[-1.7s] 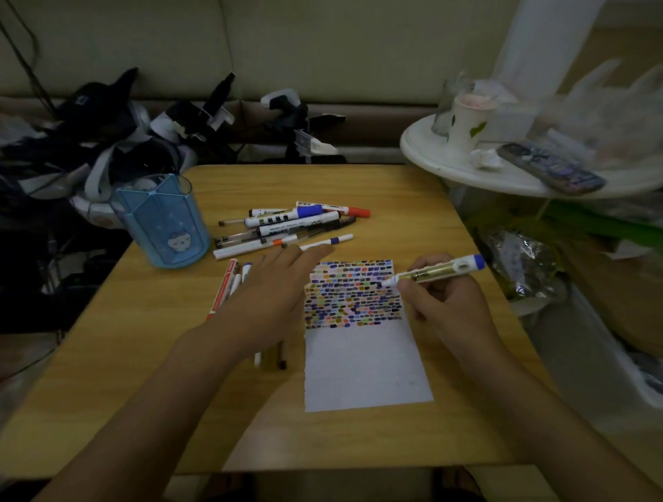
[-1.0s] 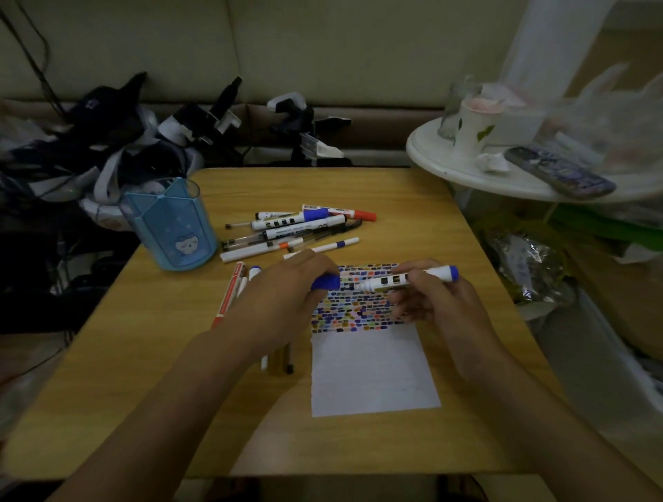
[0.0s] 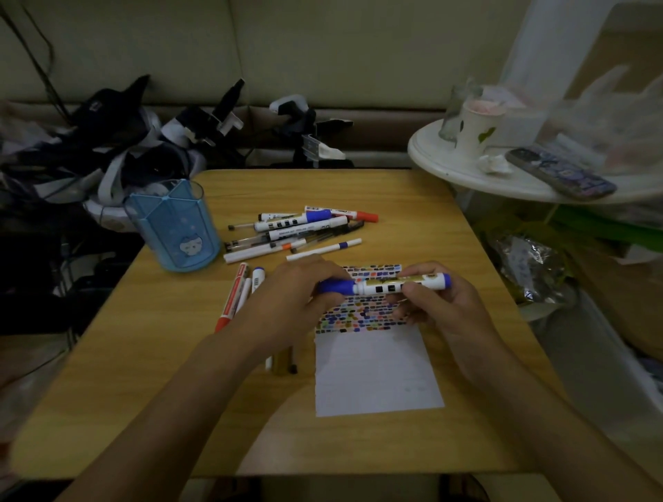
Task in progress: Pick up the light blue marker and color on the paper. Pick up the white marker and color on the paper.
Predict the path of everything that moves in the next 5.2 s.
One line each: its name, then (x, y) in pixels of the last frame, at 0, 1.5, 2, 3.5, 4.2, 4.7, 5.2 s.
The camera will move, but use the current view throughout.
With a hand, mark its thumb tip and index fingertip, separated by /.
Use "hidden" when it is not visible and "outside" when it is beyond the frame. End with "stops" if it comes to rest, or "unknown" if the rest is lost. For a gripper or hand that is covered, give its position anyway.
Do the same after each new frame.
thick white marker with blue end: (399, 285) (372, 306) (246, 252) (241, 295) stops
blue marker cap: (337, 287) (323, 317) (240, 290) (230, 326) stops
thin white marker with blue band: (324, 249) (324, 249) (324, 249) (324, 249) (324, 249) (341, 252) (359, 247)
left hand: (341, 292)/(355, 275) (355, 321)/(353, 301) (259, 277)/(271, 269) (263, 276)/(266, 250) (331, 260)/(328, 258) (328, 265)/(332, 259) (333, 262)/(350, 254)
right hand: (402, 284)/(400, 277) (375, 299)/(373, 303) (377, 285)/(365, 279) (358, 302)/(343, 299) (382, 298)/(368, 296) (382, 308)/(372, 306) (386, 300)/(375, 264)

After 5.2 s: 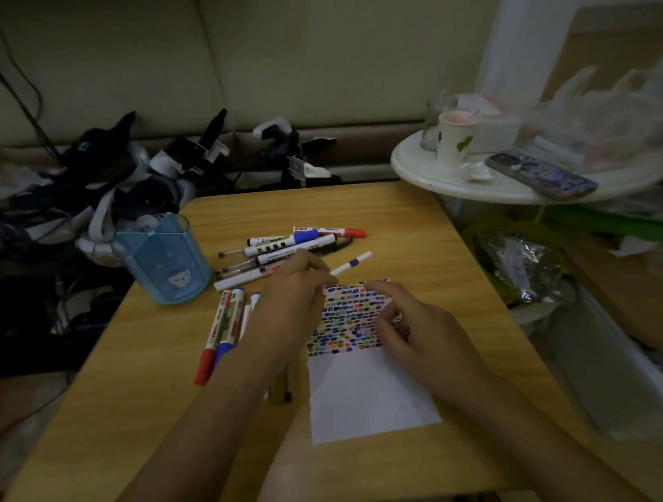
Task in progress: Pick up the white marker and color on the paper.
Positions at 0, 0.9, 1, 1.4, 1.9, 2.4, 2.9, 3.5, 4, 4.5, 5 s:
thin white marker with blue band: (342, 268) (393, 307) (402, 308) (403, 313) (435, 300) (433, 315) stops
left hand: (320, 283)/(337, 273) (347, 313)/(356, 302) (353, 320)/(358, 309) (347, 329)/(359, 325) (322, 310)/(354, 308) (357, 330)/(359, 302) (370, 373)/(362, 309) stops
right hand: (375, 318)/(361, 283) (372, 295)/(362, 304) (364, 298)/(362, 309) (368, 310)/(364, 322) (398, 297)/(394, 307) (395, 327)/(389, 323) (393, 333)/(391, 333) stops

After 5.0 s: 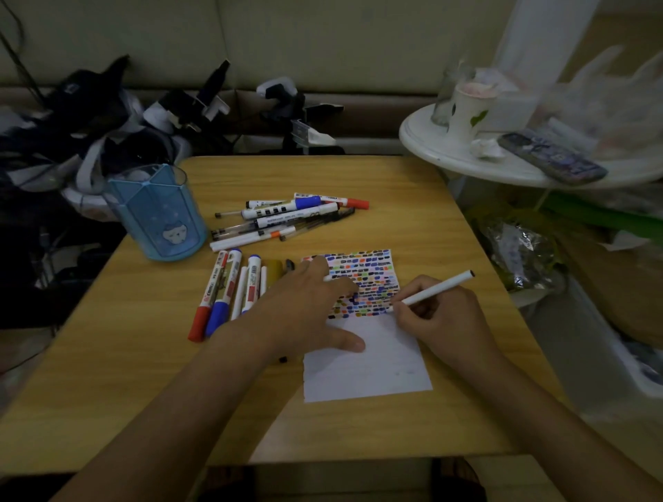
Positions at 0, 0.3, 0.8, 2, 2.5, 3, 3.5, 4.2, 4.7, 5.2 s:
thin white marker with blue band: (433, 290) (433, 291) (434, 290) (439, 279) (418, 257) (397, 259) (380, 264) (374, 275) (365, 273) (221, 250)
left hand: (368, 344)/(362, 280) (366, 343)/(361, 279) (367, 344)/(362, 279) (365, 347)/(363, 279) (326, 270)/(349, 231) (340, 281)/(340, 266) (341, 281)/(342, 268) (334, 288)/(329, 288) (342, 311)/(333, 300) (240, 282)/(237, 282)
right hand: (393, 305)/(391, 305) (392, 305)/(391, 305) (392, 307)/(392, 307) (396, 289)/(401, 286) (386, 259)/(385, 261) (382, 257)/(376, 258) (368, 266)/(368, 268) (361, 278)/(363, 282) (343, 278)/(342, 287) (336, 276)/(334, 288)

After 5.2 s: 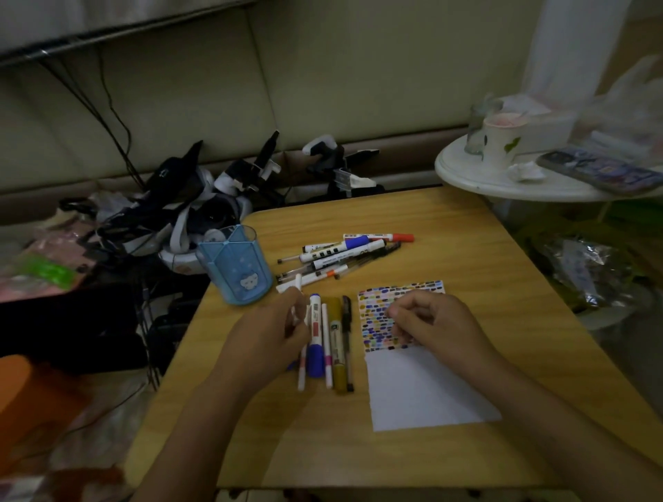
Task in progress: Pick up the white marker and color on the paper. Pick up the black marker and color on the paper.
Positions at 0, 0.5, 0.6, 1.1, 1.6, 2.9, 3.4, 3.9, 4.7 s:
thin white marker with blue band: (298, 295) (296, 336) (295, 336) (313, 325) stops
whiteboard marker with black end: (349, 254) (349, 254) (349, 254) (349, 254) (349, 254) (376, 259) (436, 293) (451, 304) (454, 307)
left hand: (306, 319)/(305, 320) (310, 329)/(311, 327) (312, 324)/(311, 326) (306, 282)/(309, 267) (335, 267)/(334, 248) (359, 259)/(368, 243) (424, 282)/(424, 263) (419, 315)/(420, 304) (427, 317)/(422, 324)
right hand: (391, 309)/(390, 320) (384, 312)/(381, 320) (385, 312)/(381, 320) (390, 318)/(386, 324) (405, 312)/(401, 318) (419, 302)/(408, 286) (427, 307)/(427, 284) (431, 300)/(424, 305) (428, 294)/(428, 333)

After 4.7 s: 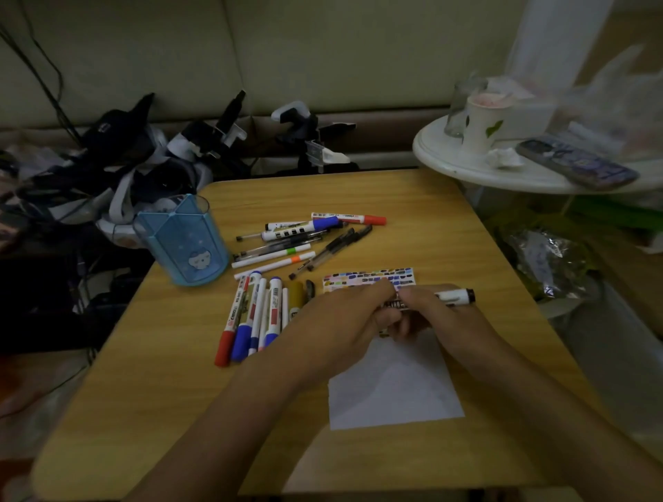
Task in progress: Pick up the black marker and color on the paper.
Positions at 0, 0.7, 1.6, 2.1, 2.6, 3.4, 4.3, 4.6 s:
whiteboard marker with black end: (425, 299) (429, 305) (465, 292) (463, 293) (465, 292) (461, 296) (467, 291) (472, 280)
left hand: (396, 309)/(390, 315) (410, 317)/(399, 304) (382, 367)/(376, 296) (382, 368)/(376, 298) (382, 369)/(376, 298) (381, 369)/(377, 299) (382, 368)/(377, 299) (380, 338)/(372, 278)
right hand: (398, 284)/(395, 325) (404, 287)/(399, 321) (426, 313)/(427, 311) (428, 314)/(427, 312) (428, 314)/(428, 311) (424, 316)/(425, 315) (430, 308)/(429, 307) (432, 293)/(429, 295)

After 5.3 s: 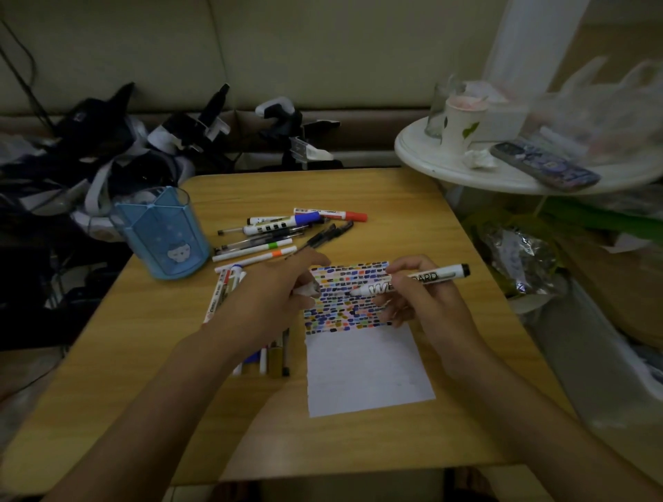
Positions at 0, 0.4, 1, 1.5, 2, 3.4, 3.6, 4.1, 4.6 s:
whiteboard marker with black end: (412, 279) (397, 282) (374, 286) (368, 281) (352, 292) (193, 296) (169, 305) (197, 317) hidden
translucent marker cap: (306, 290) (316, 296) (318, 297) hidden hidden hidden hidden hidden hidden
left hand: (312, 293)/(332, 256) (323, 301)/(343, 259) (335, 303)/(354, 266) (347, 292)/(346, 294) (347, 298)/(345, 277) (204, 277)/(205, 251) (179, 291)/(180, 284) (207, 289)/(198, 280) (279, 252)/(279, 247)
right hand: (394, 275)/(386, 275) (378, 279)/(377, 282) (363, 292)/(360, 286) (370, 285)/(363, 273) (371, 291)/(362, 287) (334, 289)/(319, 284) (330, 306)/(313, 303) (334, 313)/(316, 313) (358, 298)/(340, 300)

